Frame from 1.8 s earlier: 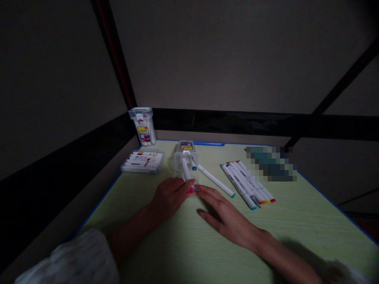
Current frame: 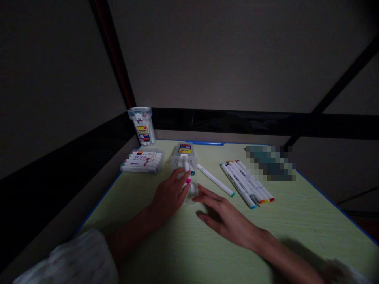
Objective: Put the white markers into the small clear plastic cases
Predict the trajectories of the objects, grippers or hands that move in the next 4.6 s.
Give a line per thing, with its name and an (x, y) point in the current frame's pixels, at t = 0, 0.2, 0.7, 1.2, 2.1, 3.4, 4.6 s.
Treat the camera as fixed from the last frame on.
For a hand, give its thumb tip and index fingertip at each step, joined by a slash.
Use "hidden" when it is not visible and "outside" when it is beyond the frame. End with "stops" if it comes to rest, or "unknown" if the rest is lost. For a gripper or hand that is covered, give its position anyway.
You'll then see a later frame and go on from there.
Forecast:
left hand: (187, 184)/(192, 173) (187, 184)/(191, 171) (186, 186)/(190, 170) (186, 186)/(187, 169) stops

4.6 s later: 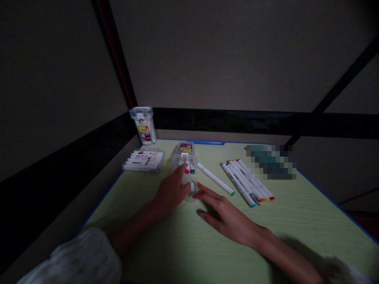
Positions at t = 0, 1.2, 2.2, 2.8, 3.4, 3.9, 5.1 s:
white marker with green ends: (216, 179) (216, 179) (216, 178) (213, 181) (215, 184) (219, 176) (205, 174)
left hand: (187, 184)/(186, 166) (187, 183)/(189, 169) (188, 188)/(193, 190) (189, 191)/(194, 196) (191, 194)/(197, 199) (193, 196)/(199, 201) (185, 181)/(184, 172)
right hand: (203, 214)/(191, 199) (205, 210)/(197, 200) (220, 184)/(224, 184) (208, 178)/(214, 180) (212, 180)/(217, 188) (215, 171)/(220, 182) (208, 181)/(211, 182)

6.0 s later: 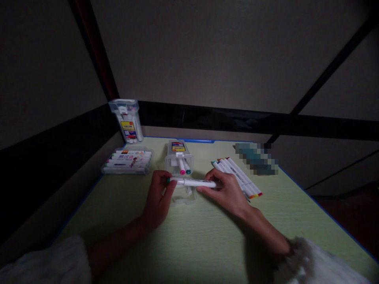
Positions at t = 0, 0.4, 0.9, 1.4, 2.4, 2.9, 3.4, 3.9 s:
white marker with green ends: (193, 182) (194, 183) (196, 181) (195, 181) (197, 180) (199, 185) (202, 190) (202, 190)
left hand: (175, 180)/(170, 178) (174, 185)/(172, 179) (176, 187)/(175, 183) (173, 185)/(172, 180) (186, 191)/(185, 187) (186, 192)/(188, 194) (186, 194)/(186, 203) (187, 195)/(188, 203)
right hand: (197, 187)/(206, 185) (197, 187)/(205, 186) (203, 182)/(208, 182) (201, 185)/(204, 185) (221, 163)/(216, 168) (219, 163)/(217, 177) (215, 168)/(223, 182) (213, 168)/(224, 180)

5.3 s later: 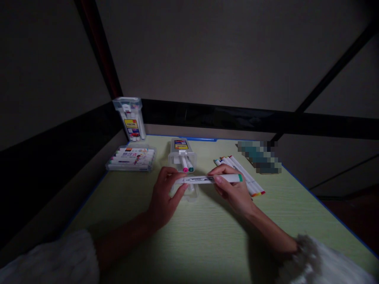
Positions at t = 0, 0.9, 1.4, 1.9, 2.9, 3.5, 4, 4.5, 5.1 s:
white marker with green ends: (208, 179) (205, 175) (198, 174) (193, 176) (190, 174) (190, 173) (187, 173) (183, 172) (182, 171)
left hand: (183, 182)/(187, 176) (185, 191)/(201, 183) (185, 191)/(198, 178) (184, 190)/(197, 176) (182, 189)/(192, 174) (181, 189)/(192, 174) (181, 189)/(190, 173) (181, 188)/(190, 172) (181, 189)/(188, 168)
right hand: (213, 176)/(208, 179) (206, 179)/(202, 176) (199, 188)/(196, 171) (196, 191)/(195, 179) (195, 194)/(195, 180) (195, 191)/(201, 187) (193, 194)/(194, 187) (193, 196)/(190, 186) (190, 200)/(188, 189)

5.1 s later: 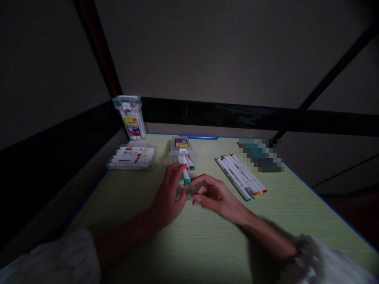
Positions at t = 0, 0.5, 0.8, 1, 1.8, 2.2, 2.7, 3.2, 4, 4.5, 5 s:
white marker with green ends: (183, 170) (183, 169) (182, 168) (182, 167) (182, 169) (182, 168) (182, 167) (182, 168) (181, 165) (180, 163) (179, 160)

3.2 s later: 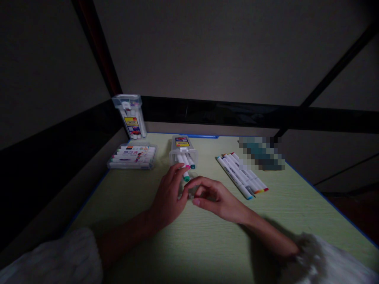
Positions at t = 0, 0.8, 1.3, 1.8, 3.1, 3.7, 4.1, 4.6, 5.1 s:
white marker with green ends: (182, 166) (181, 163) (180, 162) stops

